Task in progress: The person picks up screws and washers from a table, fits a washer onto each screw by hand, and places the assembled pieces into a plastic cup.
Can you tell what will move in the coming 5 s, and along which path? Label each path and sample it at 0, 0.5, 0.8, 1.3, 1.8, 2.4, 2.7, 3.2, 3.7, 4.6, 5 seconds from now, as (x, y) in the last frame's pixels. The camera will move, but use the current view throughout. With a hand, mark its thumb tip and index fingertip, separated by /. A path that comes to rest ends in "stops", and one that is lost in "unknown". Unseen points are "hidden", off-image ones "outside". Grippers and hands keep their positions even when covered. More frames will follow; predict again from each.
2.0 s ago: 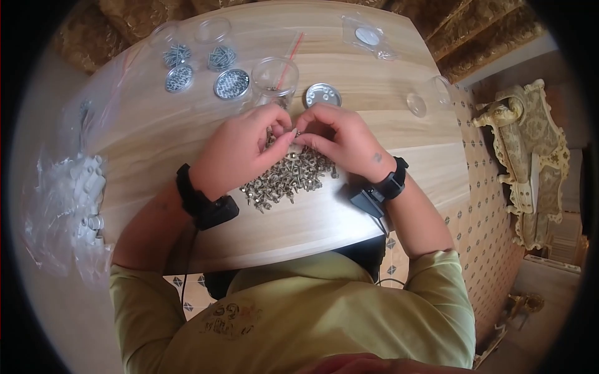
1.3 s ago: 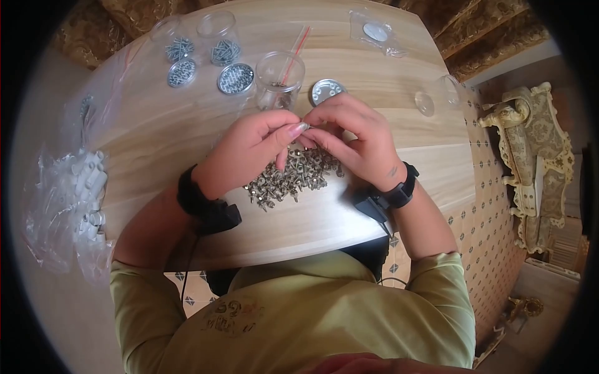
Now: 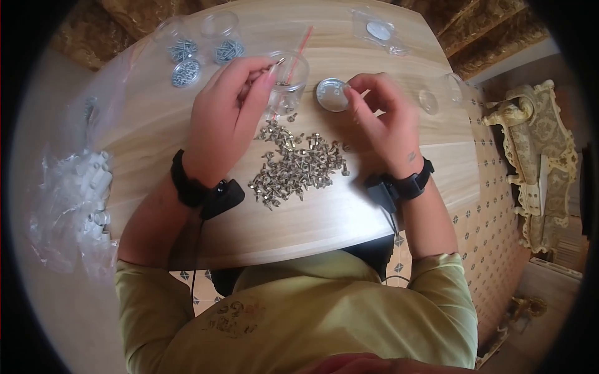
hex-head metal screw: hidden (308, 139) (307, 131) (312, 128) (311, 138) (307, 137) (306, 137) (311, 135) (311, 134) (270, 88) hidden
small translucent washer: hidden hidden hidden (309, 126) hidden hidden hidden hidden (314, 134) (334, 117) (346, 93)
left hand: (267, 78)/(269, 63) (282, 122)/(284, 97) (304, 142)/(302, 133) (303, 125)/(313, 133) (303, 140)/(316, 138) (301, 141)/(303, 137) (301, 137)/(302, 133) (302, 135)/(301, 143) (299, 137)/(299, 142) (264, 99)/(269, 92) (273, 85)/(269, 67)
right hand: (349, 96)/(352, 88) (316, 145)/(314, 131) (318, 139)/(314, 120) (316, 136)/(322, 115) (315, 147)/(318, 133) (317, 151)/(312, 140) (317, 146)/(314, 134) (315, 143)/(316, 127) (318, 143)/(320, 130) (340, 123)/(343, 112) (350, 95)/(355, 89)

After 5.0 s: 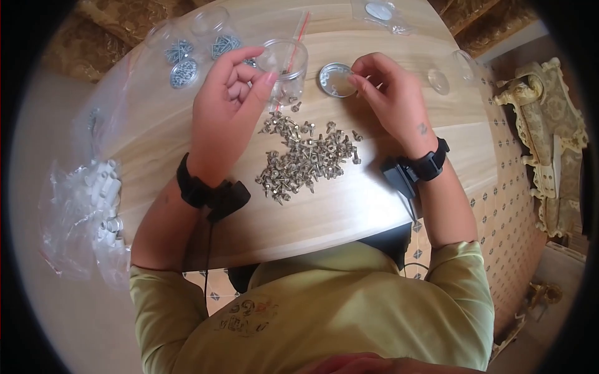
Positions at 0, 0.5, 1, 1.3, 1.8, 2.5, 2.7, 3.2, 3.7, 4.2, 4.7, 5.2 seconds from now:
hex-head metal screw: hidden (307, 127) (315, 117) (313, 114) (312, 120) (314, 115) (311, 118) (302, 93) (291, 63) hidden hidden hidden
hex-head metal screw: hidden hidden hidden hidden hidden hidden hidden hidden (296, 107) (296, 107) (302, 111) (309, 109)
small translucent washer: hidden hidden hidden (312, 116) hidden hidden hidden (315, 123) (350, 76) hidden hidden hidden
left hand: (270, 75)/(264, 57) (294, 121)/(298, 106) (301, 127)/(304, 110) (308, 120)/(314, 119) (301, 121)/(311, 129) (301, 106)/(310, 121) (303, 107)/(312, 120) (309, 120)/(306, 131) (292, 81)/(285, 65) (269, 94)/(265, 76) (283, 109)/(286, 94) (299, 118)/(303, 113)
right hand: (354, 79)/(359, 72) (320, 130)/(314, 122) (326, 119)/(323, 114) (325, 115)/(322, 104) (326, 127)/(322, 112) (327, 125)/(327, 113) (323, 128)/(325, 112) (315, 144)/(323, 128) (344, 83)/(358, 74) (316, 114)/(311, 104) (312, 112)/(311, 105) (318, 113)/(315, 103)

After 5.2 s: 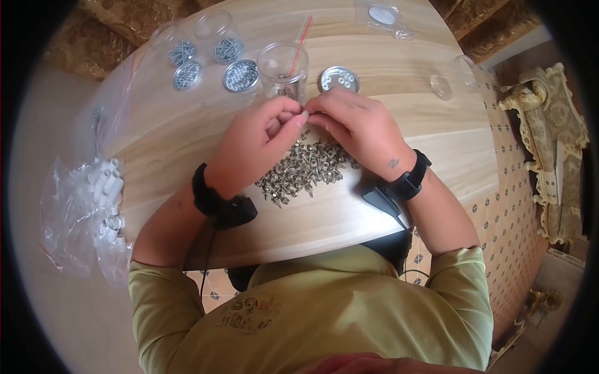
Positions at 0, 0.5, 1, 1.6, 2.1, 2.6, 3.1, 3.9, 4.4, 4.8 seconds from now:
hex-head metal screw: (308, 114) (309, 116) (308, 121) (309, 126) (303, 129) (314, 124) (275, 49) hidden hidden hidden
hex-head metal screw: hidden hidden hidden hidden hidden hidden hidden (308, 132) (314, 116) (316, 126)
small translucent washer: hidden (305, 116) (306, 120) (307, 125) (312, 125) (319, 126) (348, 78) hidden hidden hidden
left hand: (298, 123)/(303, 118) (300, 119)/(306, 115) (299, 121)/(304, 118) (302, 125)/(302, 123) (300, 128)/(302, 139) (302, 126)/(304, 133) (270, 64)/(269, 51) (290, 124)/(296, 104) (304, 125)/(306, 119) (310, 129)/(321, 136)
right hand: (317, 118)/(314, 108) (323, 122)/(318, 112) (318, 127)/(316, 117) (318, 134)/(316, 120) (317, 135)/(314, 126) (329, 128)/(330, 121) (356, 85)/(359, 80) (318, 131)/(314, 122) (321, 126)/(314, 92) (317, 138)/(315, 114)

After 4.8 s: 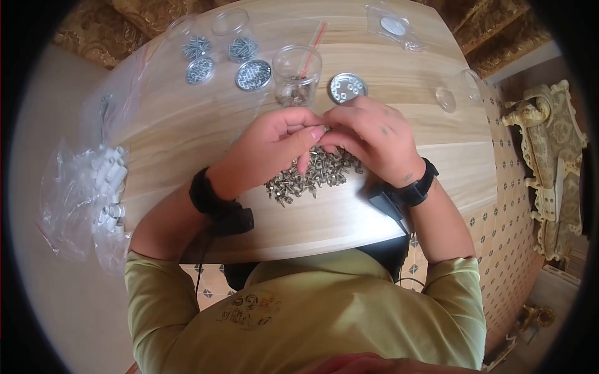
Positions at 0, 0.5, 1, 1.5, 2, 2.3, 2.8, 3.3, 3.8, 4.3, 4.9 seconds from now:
hex-head metal screw: hidden hidden hidden hidden hidden hidden (306, 148) (319, 122) (318, 122) (319, 129) (317, 118)
small translucent washer: hidden hidden hidden hidden hidden hidden hidden hidden (316, 121) (323, 121) (332, 121)
left hand: (320, 131)/(330, 139) (312, 129)/(324, 131) (312, 130)/(324, 132) (315, 135)/(324, 134) (303, 120)/(310, 111) (302, 119)/(308, 114) (305, 124)/(311, 116) (308, 126)/(328, 130) (307, 124)/(321, 123) (313, 130)/(322, 127) (303, 124)/(312, 114)
right hand: (326, 140)/(326, 116) (333, 133)/(327, 120) (332, 136)/(328, 121) (329, 140)/(326, 127) (321, 160)/(312, 151) (318, 162)/(311, 152) (321, 156)/(314, 147) (330, 131)/(325, 121) (329, 133)/(327, 119) (329, 137)/(326, 125) (341, 128)/(341, 115)

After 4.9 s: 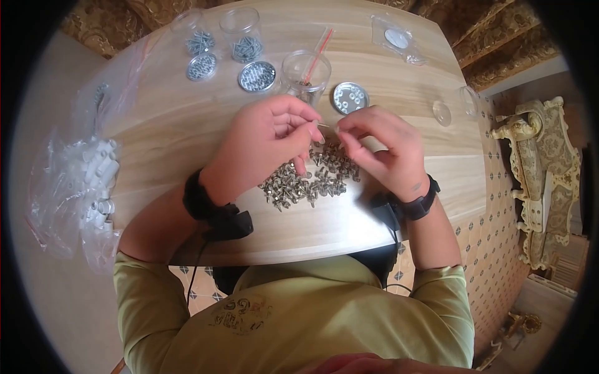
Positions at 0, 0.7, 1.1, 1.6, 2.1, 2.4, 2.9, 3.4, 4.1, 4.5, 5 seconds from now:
hex-head metal screw: hidden hidden hidden hidden hidden hidden (334, 130) (326, 132) (326, 135) (326, 143) (323, 145)
small translucent washer: hidden hidden (326, 126) (324, 127) (358, 98) hidden hidden hidden hidden hidden hidden
left hand: (308, 131)/(318, 121) (285, 90)/(287, 67) (318, 130)/(324, 126) (316, 130)/(326, 133) (304, 102)/(308, 92) (297, 79)/(297, 63) (313, 144)/(323, 127) (323, 138)/(330, 143) (320, 138)/(326, 142) (320, 149)/(327, 144) (313, 147)/(318, 148)
right hand: (345, 137)/(347, 124) (331, 139)/(327, 130) (336, 137)/(339, 124) (333, 139)/(335, 123) (365, 111)/(365, 99) (353, 113)/(354, 104) (349, 136)/(347, 127) (335, 144)/(336, 129) (333, 145)/(336, 132) (334, 149)/(335, 137) (334, 154)/(334, 143)

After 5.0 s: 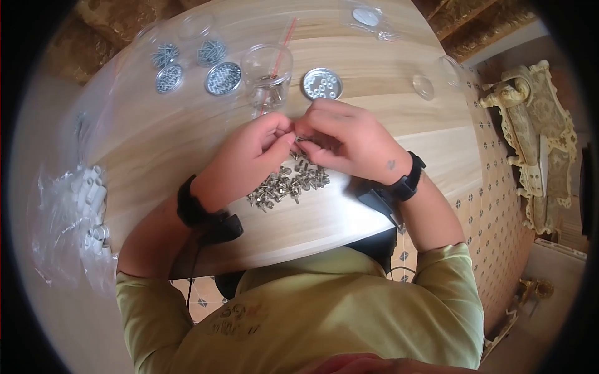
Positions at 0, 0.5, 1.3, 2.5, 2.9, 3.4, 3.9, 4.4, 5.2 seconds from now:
hex-head metal screw: hidden hidden hidden (293, 117) (293, 117) (296, 120) (295, 123) (296, 129) (291, 113)
left hand: (288, 142)/(293, 142) (286, 135)/(292, 128) (249, 82)/(246, 56) (280, 122)/(288, 127) (279, 121)/(285, 132) (283, 124)/(285, 141) (284, 123)/(287, 142) (282, 133)/(288, 146) (281, 121)/(293, 129)
right hand: (310, 146)/(307, 135) (311, 135)/(306, 123) (327, 93)/(328, 81) (307, 116)/(303, 110) (302, 127)/(299, 113) (304, 132)/(297, 117) (302, 135)/(300, 120) (301, 142)/(297, 127) (307, 120)/(304, 103)

